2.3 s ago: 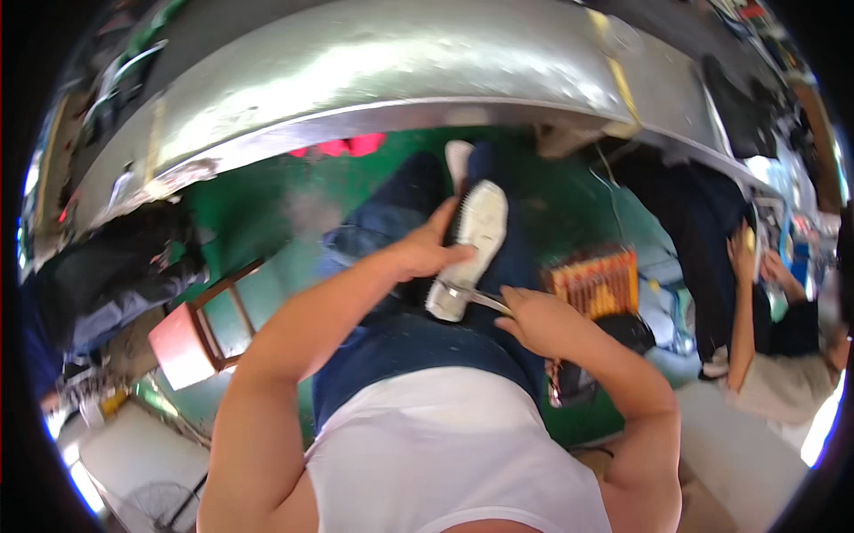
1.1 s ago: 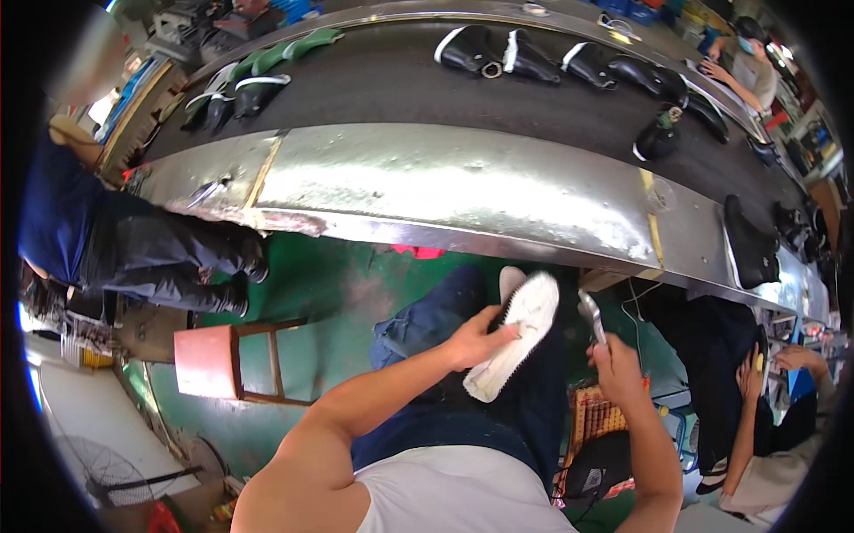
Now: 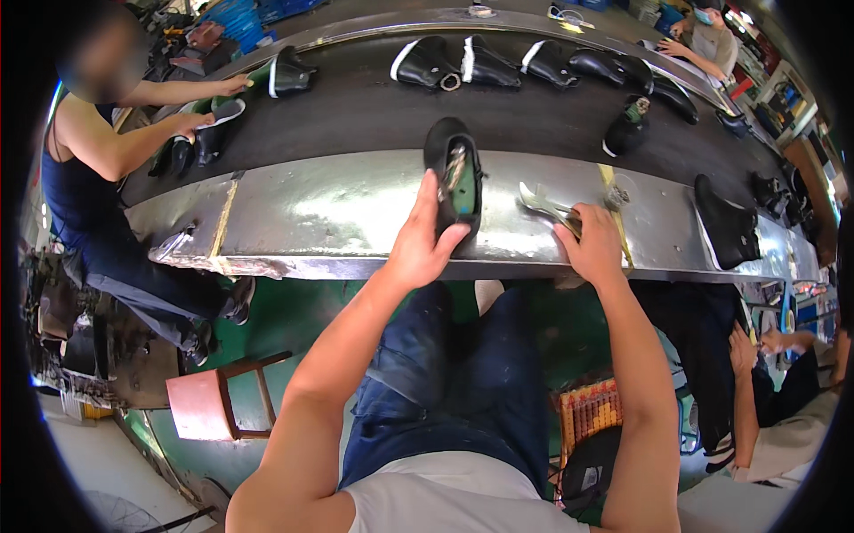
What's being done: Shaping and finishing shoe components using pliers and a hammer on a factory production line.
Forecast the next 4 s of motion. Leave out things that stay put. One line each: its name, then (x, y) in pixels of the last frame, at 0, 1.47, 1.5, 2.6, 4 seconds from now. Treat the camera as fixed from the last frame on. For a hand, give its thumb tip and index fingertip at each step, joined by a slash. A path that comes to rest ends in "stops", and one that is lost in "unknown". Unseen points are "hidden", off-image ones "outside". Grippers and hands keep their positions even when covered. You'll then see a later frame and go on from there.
black ankle boot on green last: (454, 180) (508, 117) stops
black ankle boot with ring buckle: (424, 64) (424, 64) (424, 64) (402, 82) (264, 190)
left hand: (465, 229)/(428, 176) (239, 469)/(258, 488) (239, 466)/(259, 482) (370, 64)/(375, 74) (474, 51)/(478, 56)
right hand: (559, 229)/(575, 212) (572, 225)/(587, 209) (572, 226)/(587, 209) (553, 243)/(570, 219) (548, 242)/(565, 219)

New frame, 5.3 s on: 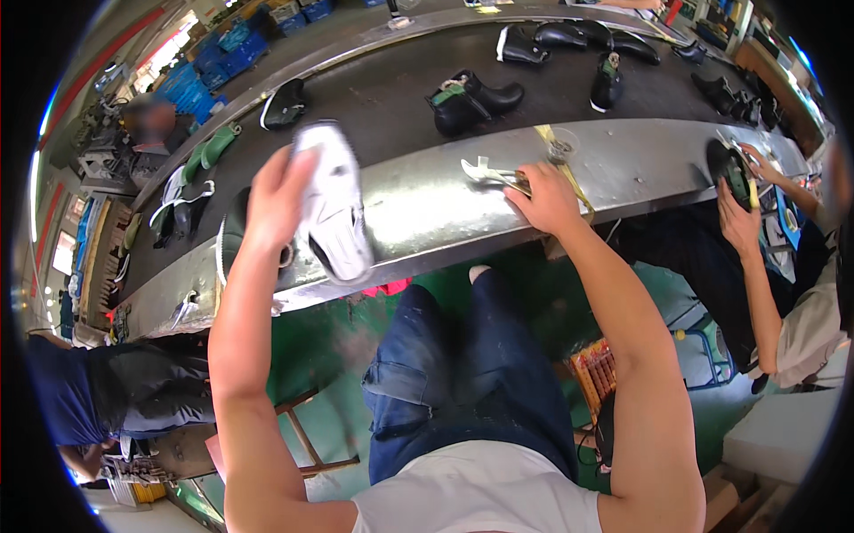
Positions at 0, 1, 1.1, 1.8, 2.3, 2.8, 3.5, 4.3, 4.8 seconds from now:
metal lasting pliers: (496, 177) (507, 180) (505, 196) (486, 347) (487, 337) (480, 316) (503, 319) (497, 367) (489, 361)
black ankle boot with white insole: (332, 203) (450, 366) (452, 355) (460, 355) (460, 353) (465, 353) (474, 349) (485, 353) (472, 348)
left hand: (310, 158)/(313, 153) (477, 337)/(485, 310) (460, 323)/(460, 289) (451, 324)/(448, 298) (454, 332)/(462, 299) (463, 323)/(463, 299) (457, 378)/(452, 333) (491, 389)/(450, 360) (442, 347)/(449, 342)
right hand: (509, 192)/(521, 172) (516, 195)/(532, 177) (514, 216)/(529, 201) (484, 366)/(486, 372) (498, 358)/(510, 353) (487, 342)/(497, 343) (500, 355)/(505, 339) (533, 377)/(524, 358) (508, 376)/(509, 368)

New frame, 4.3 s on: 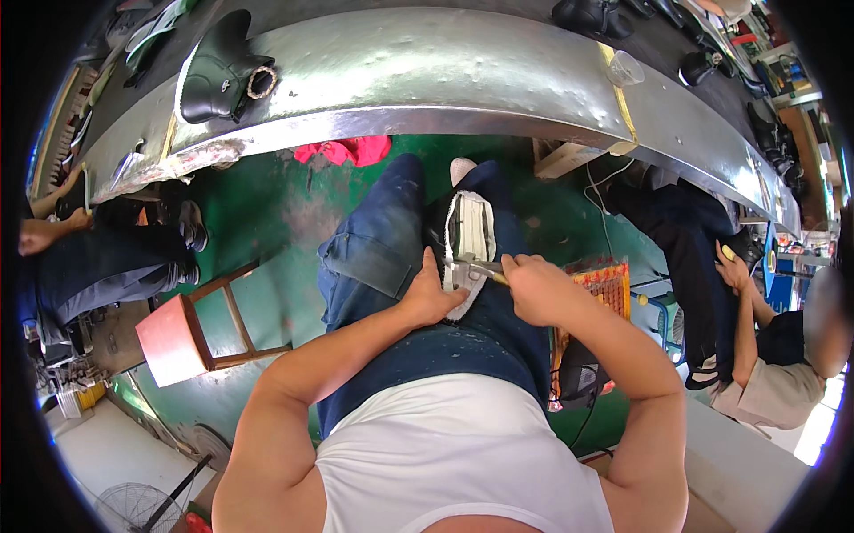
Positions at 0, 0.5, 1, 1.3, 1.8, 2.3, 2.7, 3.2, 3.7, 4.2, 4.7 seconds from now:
metal lasting pliers: (480, 269) (469, 260) (467, 236) (485, 240) (474, 220) (470, 232) (479, 260) (481, 264) (533, 245) (505, 276) (498, 277)
black ankle boot with white insole: (467, 251) (452, 241) (452, 242) (456, 244) (454, 244) (460, 249) (458, 253) (461, 250) (442, 212) (466, 247) (478, 250)
left hand: (465, 292)/(421, 249) (418, 232)/(423, 228) (432, 243)/(422, 225) (446, 256)/(439, 222) (447, 257)/(454, 228) (456, 262)/(424, 221) (444, 275)/(421, 245) (459, 297)/(427, 243) (452, 201)/(435, 155) (446, 269)/(440, 233) (452, 275)/(450, 275)
right hand: (520, 291)/(512, 266) (488, 282)/(490, 274) (500, 251)/(494, 225) (508, 262)/(510, 253) (477, 230)/(496, 235) (483, 252)/(497, 265) (495, 277)/(507, 289) (497, 283)/(500, 290) (533, 264)/(524, 269) (519, 315)/(514, 298) (525, 308)/(520, 275)

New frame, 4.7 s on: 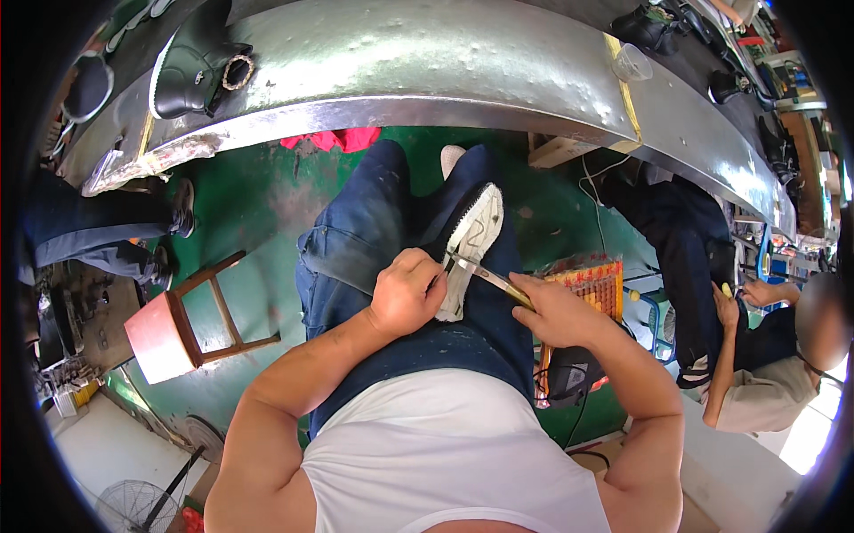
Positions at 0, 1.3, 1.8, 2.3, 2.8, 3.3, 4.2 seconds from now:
metal lasting pliers: (488, 276) (485, 249) (486, 262) (477, 212) (478, 215) (490, 255) (465, 169)
left hand: (440, 273)/(438, 274) (448, 249)/(431, 210) (440, 246)/(451, 210) (449, 252)/(440, 202) (452, 248)/(428, 210) (450, 248)/(429, 203) (458, 264)/(466, 223)
right hand: (515, 310)/(512, 274) (498, 282)/(505, 289) (497, 284)/(482, 293) (491, 229)/(500, 250) (493, 239)/(507, 252) (496, 279)/(494, 289) (457, 217)/(489, 182)

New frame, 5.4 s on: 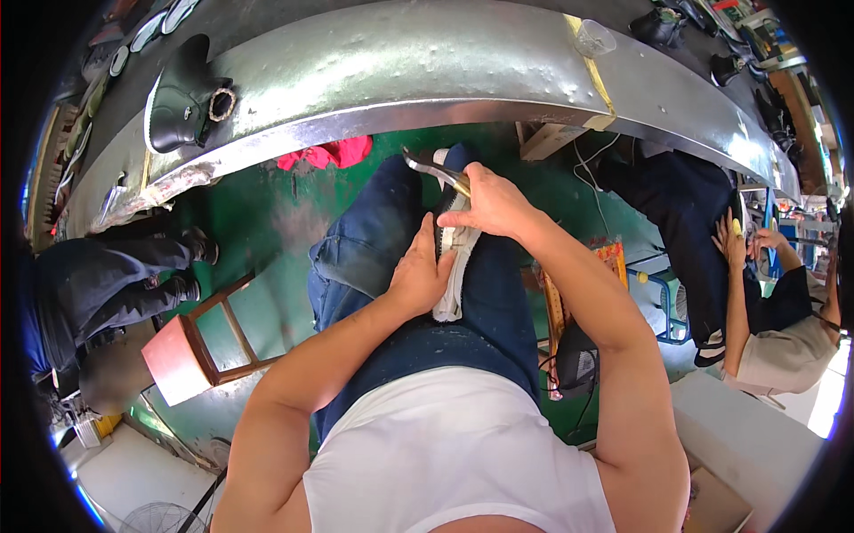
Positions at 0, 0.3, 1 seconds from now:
metal lasting pliers: (438, 173) (437, 178) (433, 210)
left hand: (451, 253)/(422, 214) (451, 254)/(421, 214) (446, 295)/(421, 238)
right hand: (442, 225)/(473, 182) (445, 230)/(472, 184) (449, 259)/(469, 209)

